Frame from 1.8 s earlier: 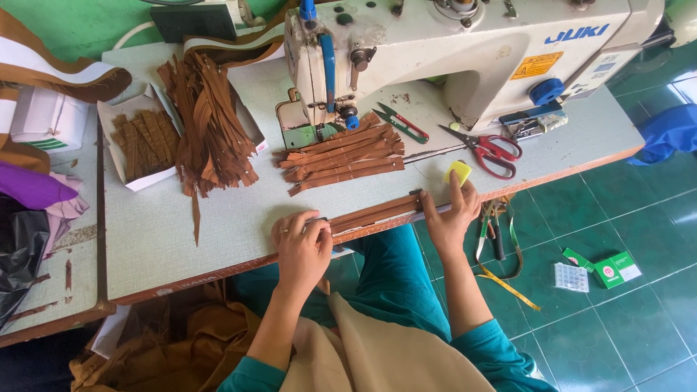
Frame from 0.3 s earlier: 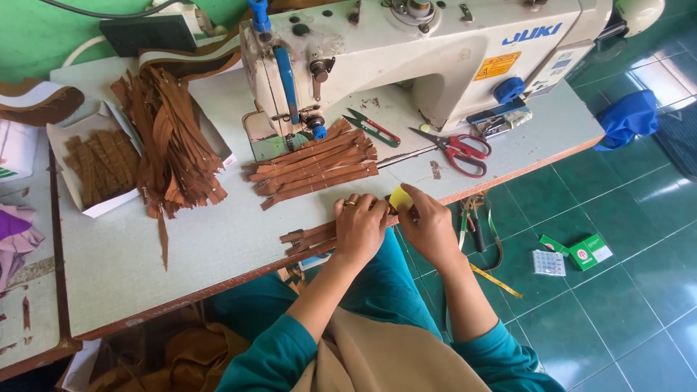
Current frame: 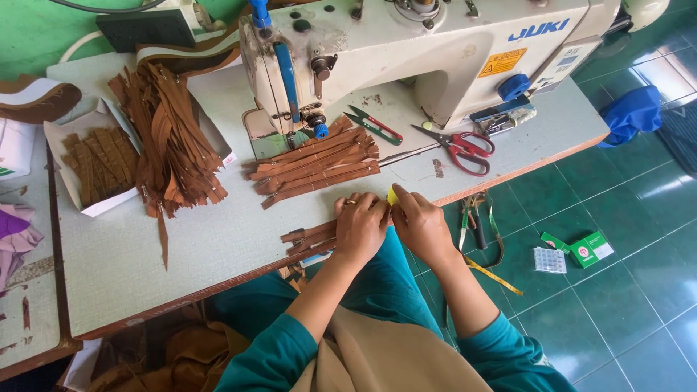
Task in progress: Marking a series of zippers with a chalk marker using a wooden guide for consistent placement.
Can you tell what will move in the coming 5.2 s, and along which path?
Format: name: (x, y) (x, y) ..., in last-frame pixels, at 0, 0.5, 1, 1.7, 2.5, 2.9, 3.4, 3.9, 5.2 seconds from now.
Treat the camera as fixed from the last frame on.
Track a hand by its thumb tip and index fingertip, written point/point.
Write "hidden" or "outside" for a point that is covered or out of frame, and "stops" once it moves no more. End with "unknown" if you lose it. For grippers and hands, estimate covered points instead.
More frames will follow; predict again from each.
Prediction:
yellow tailor's chalk: (392, 196) (400, 205) (407, 207) (414, 204) (358, 209) (351, 210) (359, 216) (354, 220) hidden
left hand: (388, 212)/(388, 208) (388, 210)/(388, 206) (388, 210)/(388, 206) (335, 226)/(344, 221) (345, 223)/(347, 221) (346, 223)/(347, 219) (346, 222)/(347, 218) (346, 222)/(347, 220) (333, 227)/(336, 222)
right hand: (397, 205)/(393, 186) (401, 214)/(400, 195) (416, 213)/(404, 193) (421, 220)/(402, 207) (364, 213)/(358, 196) (357, 215)/(349, 199) (364, 223)/(359, 205) (359, 227)/(352, 211) (385, 247)/(364, 216)

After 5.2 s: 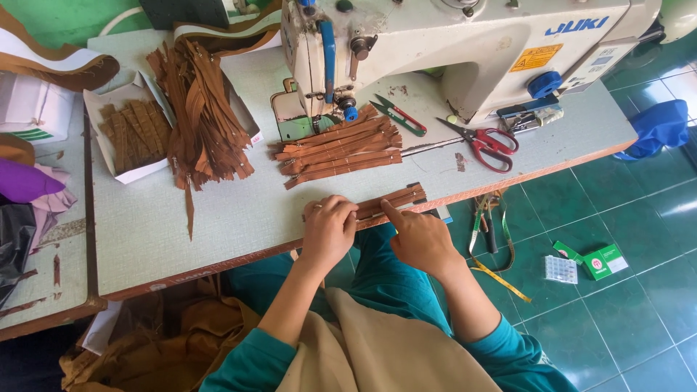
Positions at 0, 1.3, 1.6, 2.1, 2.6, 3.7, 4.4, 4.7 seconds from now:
yellow tailor's chalk: hidden (362, 196) (366, 206) (374, 217) (378, 235) (349, 206) (333, 202) (336, 216)
left hand: (354, 214)/(357, 210) (352, 213)/(354, 214) (351, 213)/(353, 214) (351, 213)/(353, 214) (329, 214)/(338, 205) (321, 224)/(322, 223) stops
right hand: (405, 237)/(385, 206) (366, 203)/(365, 187) (370, 214)/(369, 198) (378, 221)/(370, 199) (387, 241)/(364, 210) (352, 211)/(351, 202) (339, 207)/(336, 191) (343, 219)/(339, 205)

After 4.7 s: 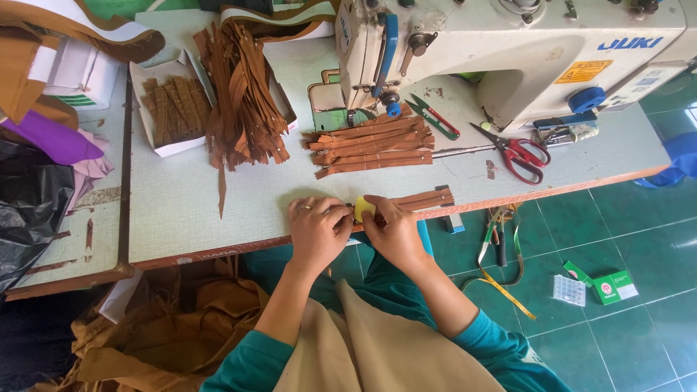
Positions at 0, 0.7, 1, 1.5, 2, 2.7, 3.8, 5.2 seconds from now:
yellow tailor's chalk: (364, 208) (456, 174) (455, 187) (463, 178) (484, 169) (481, 170) (486, 173) (450, 191)
left hand: (350, 213)/(350, 213) (354, 226)/(354, 213) (352, 222)/(355, 217) (352, 206)/(353, 204) (360, 211)/(352, 205) (358, 219)/(349, 221) (349, 214)/(344, 203) (438, 202)/(435, 199)
right hand: (370, 212)/(368, 197) (453, 190)/(450, 176) (445, 209)/(447, 191) (453, 194)/(456, 179) (452, 188)/(481, 170) (450, 188)/(477, 170) (455, 194)/(482, 173) (452, 202)/(455, 181)

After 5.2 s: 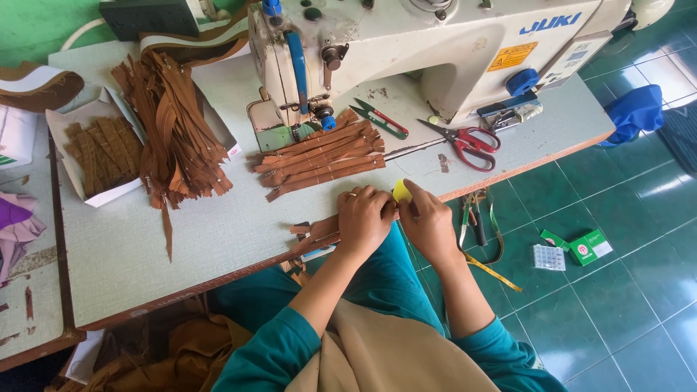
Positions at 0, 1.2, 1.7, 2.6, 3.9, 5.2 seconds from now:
yellow tailor's chalk: (401, 192) (406, 201) (420, 225) (363, 202) (362, 217) (350, 210)
left hand: (392, 203)/(389, 201) (391, 201)/(390, 202) (375, 207)/(380, 205) (347, 219)/(350, 215) (348, 219)/(352, 215) (335, 222)/(338, 222)
right hand: (404, 202)/(404, 181) (415, 210)/(409, 194) (422, 232)/(407, 201) (369, 209)/(373, 196) (368, 226)/(370, 222) (356, 216)/(355, 197)

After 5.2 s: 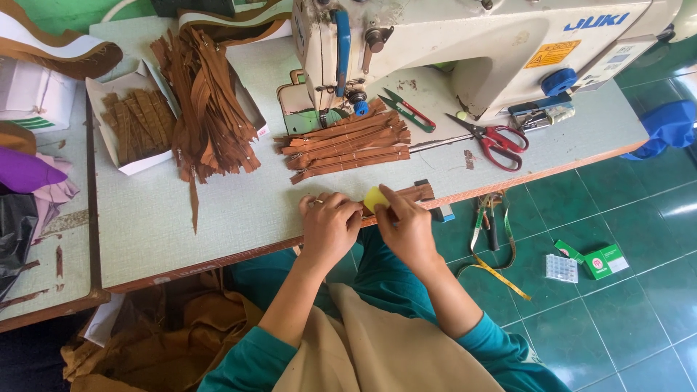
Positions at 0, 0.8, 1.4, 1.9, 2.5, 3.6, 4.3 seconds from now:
yellow tailor's chalk: (375, 199) (374, 207) (384, 208) (380, 188) (358, 199) (339, 214) (431, 175)
left hand: (358, 210)/(361, 210) (359, 210)/(362, 211) (358, 210)/(362, 212) (323, 214)/(338, 205) (328, 218)/(329, 217) stops
right hand: (380, 206)/(381, 186) (377, 216)/(378, 199) (391, 216)/(387, 192) (385, 196)/(384, 174) (363, 206)/(362, 187) (347, 221)/(342, 207) (422, 197)/(427, 175)

